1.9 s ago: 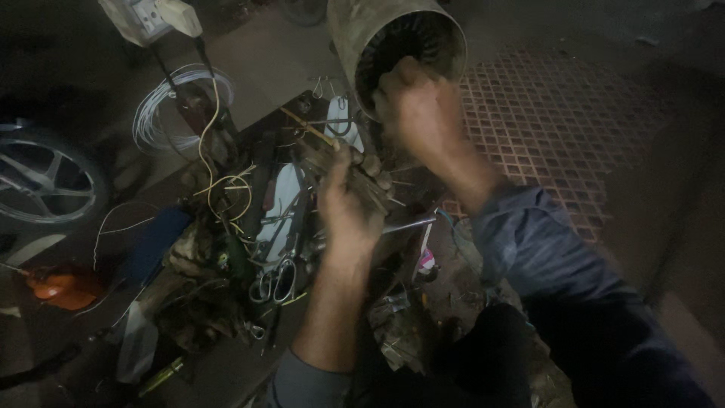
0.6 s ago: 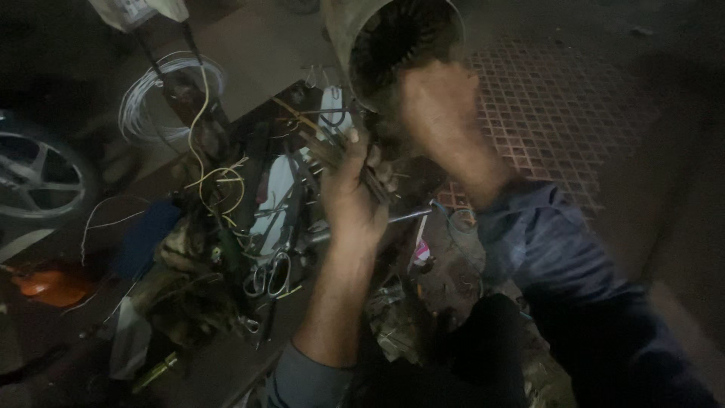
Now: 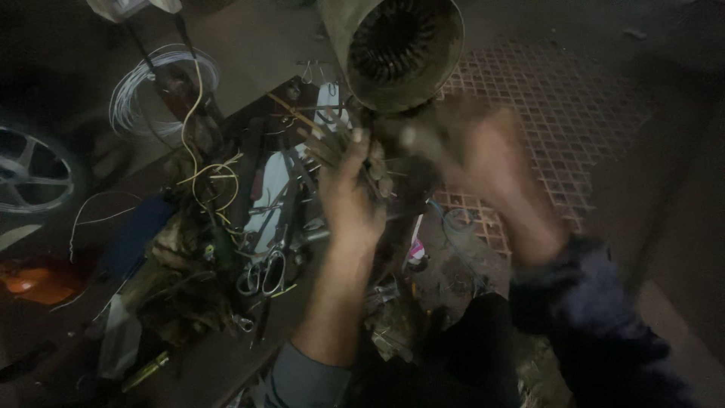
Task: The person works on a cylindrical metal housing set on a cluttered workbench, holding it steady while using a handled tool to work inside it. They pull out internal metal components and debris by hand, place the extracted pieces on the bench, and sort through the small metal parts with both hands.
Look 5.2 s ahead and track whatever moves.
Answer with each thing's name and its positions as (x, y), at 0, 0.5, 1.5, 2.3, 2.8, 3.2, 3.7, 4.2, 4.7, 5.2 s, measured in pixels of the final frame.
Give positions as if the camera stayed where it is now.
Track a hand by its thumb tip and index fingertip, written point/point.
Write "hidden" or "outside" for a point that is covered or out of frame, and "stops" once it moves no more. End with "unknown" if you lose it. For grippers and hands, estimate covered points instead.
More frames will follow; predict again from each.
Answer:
cylindrical metal motor housing: (392, 43) (392, 43) (392, 43) (392, 43) (392, 43) (392, 43) (392, 43) (392, 43) (392, 45) (406, 22)
bundle of thin brown strips: (349, 161) (355, 163) (334, 163) (338, 163) (342, 161) (337, 163) (336, 166) (317, 169) (307, 174) (271, 178)
left hand: (360, 137)/(361, 134) (367, 137)/(369, 139) (341, 137)/(344, 132) (351, 142)/(354, 145) (352, 142)/(355, 140) (345, 142)/(349, 146) (352, 148)/(352, 152) (315, 142)/(333, 144) (299, 151)/(308, 153) (249, 154)/(262, 160)
right hand: (411, 140)/(424, 125) (428, 93)/(436, 87) (382, 174)/(387, 157) (363, 73)/(370, 53) (365, 71)/(372, 55) (369, 73)/(370, 57) (407, 156)/(414, 149) (435, 112)/(472, 81) (458, 56)/(465, 47) (344, 97)/(353, 66)

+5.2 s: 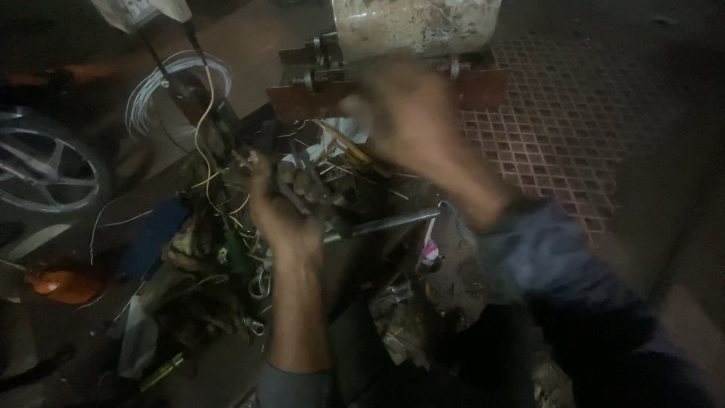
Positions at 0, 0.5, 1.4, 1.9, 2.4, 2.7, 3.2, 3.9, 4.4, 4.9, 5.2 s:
cylindrical metal motor housing: (417, 20) (417, 20) (417, 20) (385, 28) (394, 29) (428, 64) (406, 60) stops
bundle of thin brown strips: (281, 184) (254, 203) (248, 209) (321, 34) (335, 20) (366, 90) (276, 145) (350, 196) (339, 190) (348, 191) (340, 188)
long thin scraping tool: hidden hidden hidden hidden hidden hidden hidden hidden (421, 90) (415, 183) (404, 123)
rusty red roller stand: (387, 91) (396, 86) (410, 56) hidden hidden hidden hidden hidden hidden hidden hidden
left hand: (259, 160)/(272, 166) (230, 179)/(252, 181) (249, 182)/(258, 183) (356, 42)/(315, 40) (363, 47)/(341, 6) (391, 126)/(353, 61) (323, 136)/(295, 114) (362, 170)/(375, 178) (338, 164)/(355, 165) (357, 169)/(366, 173) (356, 165)/(360, 165)
right hand: (353, 101)/(362, 70) (289, 137)/(293, 81) (352, 156)/(372, 136) (426, 46)/(445, 23) (450, 3)/outside (488, 68)/(500, 47) (464, 92)/(496, 72) (403, 166)/(391, 142) (402, 117)/(416, 85) (443, 234)/(443, 211) (433, 181)/(448, 182)

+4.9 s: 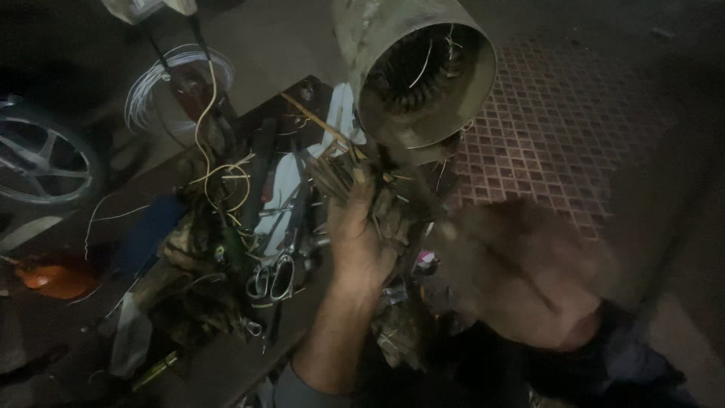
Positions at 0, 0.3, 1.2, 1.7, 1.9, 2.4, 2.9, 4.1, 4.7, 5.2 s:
bundle of thin brown strips: (351, 193) (343, 189) (348, 187) (349, 190) (348, 190) (345, 188) (346, 187) (344, 139) (344, 139) (333, 125)
long thin scraping tool: (421, 187) (411, 126) (410, 133) (409, 138) (403, 130) (409, 139) (404, 128) (402, 153) (405, 128) (397, 110)
left hand: (361, 171)/(369, 175) (360, 167)/(363, 167) (369, 169)/(366, 169) (370, 169)/(367, 165) (371, 171)/(370, 166) (366, 169)/(366, 157) (367, 174)/(363, 168) (378, 133)/(365, 120) (384, 134)/(361, 111) (373, 131)/(333, 90)
right hand: (448, 239)/(450, 217) (438, 185)/(453, 187) (386, 112)/(390, 78) (429, 201)/(440, 193) (421, 189)/(434, 182) (426, 192)/(437, 183) (420, 182)/(437, 175) (427, 184)/(450, 181) (425, 166)/(448, 177) (427, 149)/(430, 146)

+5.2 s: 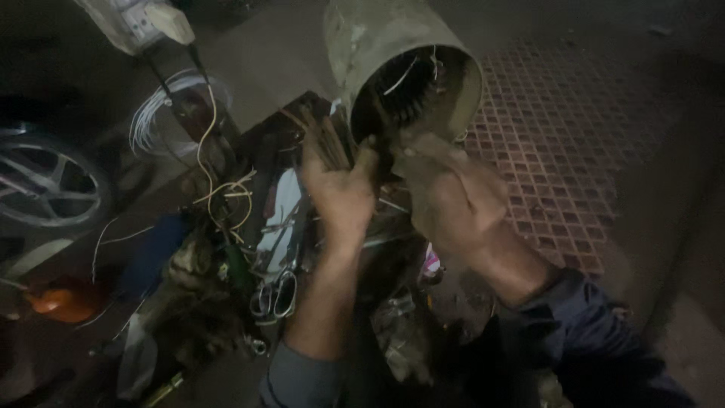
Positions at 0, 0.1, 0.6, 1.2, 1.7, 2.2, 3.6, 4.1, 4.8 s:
cylindrical metal motor housing: (404, 73) (405, 74) (408, 73) (405, 69) (403, 73) (398, 73) (398, 77) (400, 75) (407, 96)
bundle of thin brown strips: (328, 142) (331, 144) (345, 147) (345, 142) (336, 185) (332, 156) (329, 142) (333, 141) (332, 161)
long thin scraping tool: (387, 127) (385, 125) (387, 136) (389, 150) (478, 160) (486, 124) (492, 133) stops
left hand: (368, 145)/(327, 108) (372, 145)/(331, 109) (376, 145)/(340, 114) (383, 141)/(354, 117) (379, 179)/(357, 173) (380, 152)/(342, 123) (370, 139)/(334, 110) (373, 139)/(328, 103) (375, 154)/(343, 132)
right hand: (419, 163)/(421, 160) (413, 156)/(415, 157) (396, 113)/(397, 114) (415, 191)/(422, 189) (500, 203)/(508, 204) (514, 165)/(511, 176) (518, 169)/(530, 177) (512, 158)/(511, 156) (507, 164)/(521, 155)

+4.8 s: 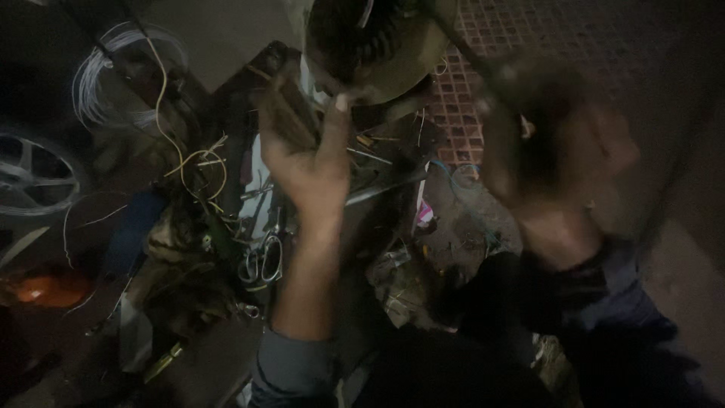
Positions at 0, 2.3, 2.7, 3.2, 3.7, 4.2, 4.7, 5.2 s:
cylindrical metal motor housing: (374, 28) (394, 24) (381, 17) (385, 12) (371, 40) (355, 71) stops
bundle of thin brown strips: (297, 113) (330, 94) (315, 97) (280, 116) (243, 136) (205, 157) (178, 279) (213, 251)
pale wire scraps: (367, 14) hidden hidden (419, 32) (409, 88) (399, 143) (336, 227) hidden
left hand: (343, 100)/(305, 78) (368, 87)/(372, 91) (354, 80)/(349, 78) outside unknown
right hand: (485, 93)/(499, 80) outside outside (430, 46)/(439, 35) (471, 37)/(471, 36) (423, 144)/(419, 142) (354, 228)/(343, 220) (382, 196)/(373, 185)

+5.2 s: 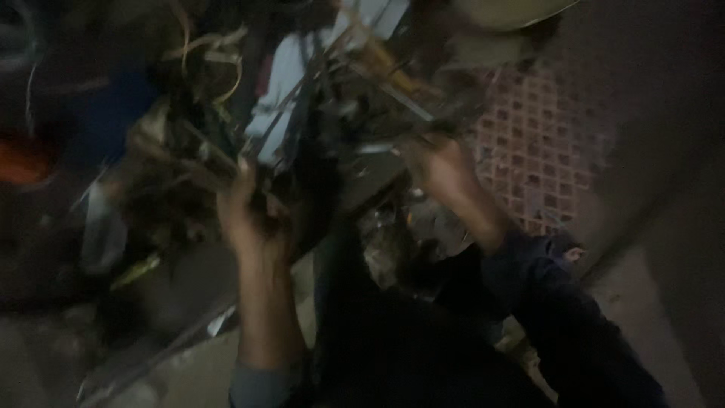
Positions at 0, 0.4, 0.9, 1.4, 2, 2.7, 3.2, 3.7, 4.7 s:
cylindrical metal motor housing: (515, 9) (515, 9) outside outside outside outside outside outside outside
bundle of thin brown strips: (215, 164) (273, 166) (309, 179) (336, 169) (363, 146) (409, 96) outside outside outside
left hand: (246, 162)/(248, 166) (296, 163)/(296, 158) (333, 173)/(331, 172) (356, 168)/(357, 172) (395, 161)/(397, 156) (452, 104)/(439, 92) (483, 6)/outside (454, 15)/outside (445, 12)/outside
right hand: (406, 153)/(401, 139) (566, 11)/outside outside outside (525, 73)/(548, 30) (531, 62)/(527, 51) (554, 44)/(558, 15) (569, 40)/(586, 39) (584, 28)/(585, 60)

